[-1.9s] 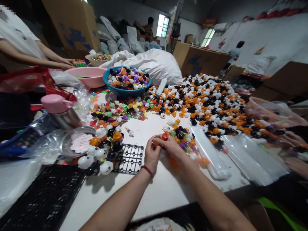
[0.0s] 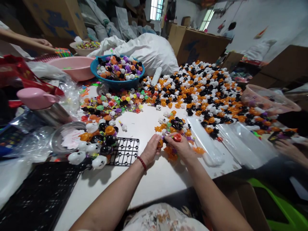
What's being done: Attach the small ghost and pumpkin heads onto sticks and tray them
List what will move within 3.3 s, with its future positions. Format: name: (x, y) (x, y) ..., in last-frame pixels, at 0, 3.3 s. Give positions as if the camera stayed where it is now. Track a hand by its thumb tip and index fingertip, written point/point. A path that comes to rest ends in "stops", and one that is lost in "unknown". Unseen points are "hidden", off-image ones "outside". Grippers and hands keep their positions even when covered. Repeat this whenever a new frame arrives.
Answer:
stick with red ball: (177, 137) (164, 134)
white ghost head: (158, 135) (147, 132)
left hand: (161, 135)/(160, 141) (143, 129)/(145, 133)
right hand: (166, 137)/(168, 138) (155, 128)/(153, 129)

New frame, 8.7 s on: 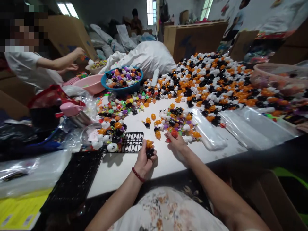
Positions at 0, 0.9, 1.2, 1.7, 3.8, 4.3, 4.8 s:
stick with red ball: (174, 134) (178, 149) (177, 148) (169, 151) (172, 128) hidden hidden
black toy head: (150, 153) (157, 159) (158, 160) (159, 162) hidden hidden hidden
stick with black ball: (147, 125) (147, 125) (147, 125) (147, 125) (147, 125) (155, 136) (167, 152)
orange pumpkin head: (150, 144) (157, 149) (158, 151) (154, 152) hidden hidden hidden
left hand: (146, 139)/(151, 144) (154, 146)/(158, 150) (156, 147)/(157, 150) (158, 147)/(158, 152) (151, 143)/(152, 150) (148, 145)/(149, 152) (150, 123)/(149, 116)
right hand: (167, 133)/(166, 137) (166, 148)/(167, 149) (165, 149)/(166, 150) (160, 150)/(163, 152) (174, 129)/(173, 129) (145, 127)/(143, 126) (160, 152)/(163, 154)

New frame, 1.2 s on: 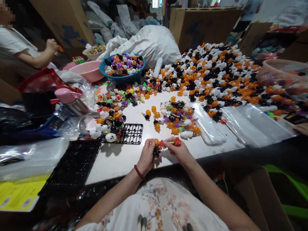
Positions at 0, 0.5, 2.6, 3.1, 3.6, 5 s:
stick with red ball: (177, 142) (168, 144) (172, 122) hidden hidden hidden
stick with black ball: (147, 117) (147, 117) (147, 117) (155, 129) (166, 145) (158, 146)
orange pumpkin head: (148, 113) (148, 113) (148, 113) (149, 113) (149, 113) (152, 146)
left hand: (156, 139)/(156, 143) (158, 139)/(157, 145) (150, 135)/(151, 142) (147, 138)/(148, 144) (149, 115)/(149, 109) (152, 137)/(150, 146)
right hand: (164, 142)/(165, 143) (159, 143)/(162, 145) (175, 122)/(173, 123) (144, 119)/(142, 118) (159, 145)/(162, 147) (160, 145)/(163, 145)

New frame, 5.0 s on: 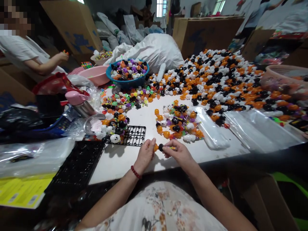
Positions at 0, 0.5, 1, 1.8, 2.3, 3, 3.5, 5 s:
black grid tray: (130, 135) (130, 135) (130, 135) (141, 140) stops
stick with black ball: (161, 148) (157, 151) (159, 146) (162, 154) (160, 154) (142, 150) (143, 148) (146, 140)
orange pumpkin head: (155, 148) (154, 150) (153, 142) (157, 149) (155, 149) (140, 144) (141, 141) (148, 133)
left hand: (155, 139)/(153, 148) (153, 141)/(153, 151) (142, 149)/(143, 147) (149, 159)/(150, 150) (151, 161)/(151, 152) (143, 161)/(144, 153) (144, 162)/(145, 152) (138, 146)/(144, 139)
right hand: (163, 147)/(165, 147) (157, 152)/(160, 153) (160, 151)/(158, 154) (162, 154)/(163, 154) (160, 154)/(159, 155) (140, 149)/(140, 148) (142, 148)/(141, 147) (145, 140)/(143, 138)

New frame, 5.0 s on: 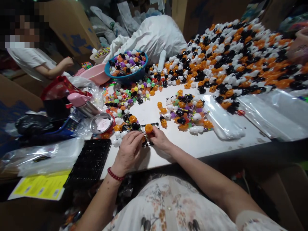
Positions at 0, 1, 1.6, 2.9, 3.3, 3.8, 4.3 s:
orange pumpkin head: (149, 128) hidden (142, 137) stops
pumpkin stick toy with black ball: (164, 123) (164, 123) (161, 124) (151, 121) (153, 123) (142, 124) hidden
left hand: (140, 142)/(146, 135) (145, 137)/(148, 127) (143, 136)/(146, 128) (161, 164)/(164, 156) (149, 158)/(153, 150) (143, 136)/(144, 126) (148, 132)/(146, 118)

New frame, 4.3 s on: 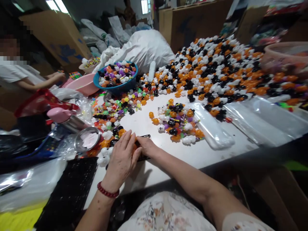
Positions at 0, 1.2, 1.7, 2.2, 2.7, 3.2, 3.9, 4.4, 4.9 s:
stick with red ball: hidden (154, 136) (148, 131) (137, 137) hidden hidden hidden hidden hidden
black toy head: hidden (148, 136) (147, 125) (135, 131) (136, 133) (134, 133) (131, 133) stops
pumpkin stick toy with purple ball: (156, 121) (156, 121) (156, 121) (156, 121) (156, 121) (156, 121) (159, 129) (145, 154) (148, 152)
left hand: (140, 148)/(137, 134) (138, 147)/(135, 134) (138, 146)/(135, 134) (136, 146)/(135, 133) (137, 136)/(136, 126) (139, 135)/(137, 128) (148, 176)/(147, 163) stops
right hand: (135, 147)/(133, 144) (159, 137)/(155, 136) (146, 134)/(147, 134) (138, 137)/(136, 133) (136, 140)/(134, 140) (142, 138)/(138, 135) (165, 136)/(163, 134) (145, 159)/(145, 157) (147, 160)/(147, 159)

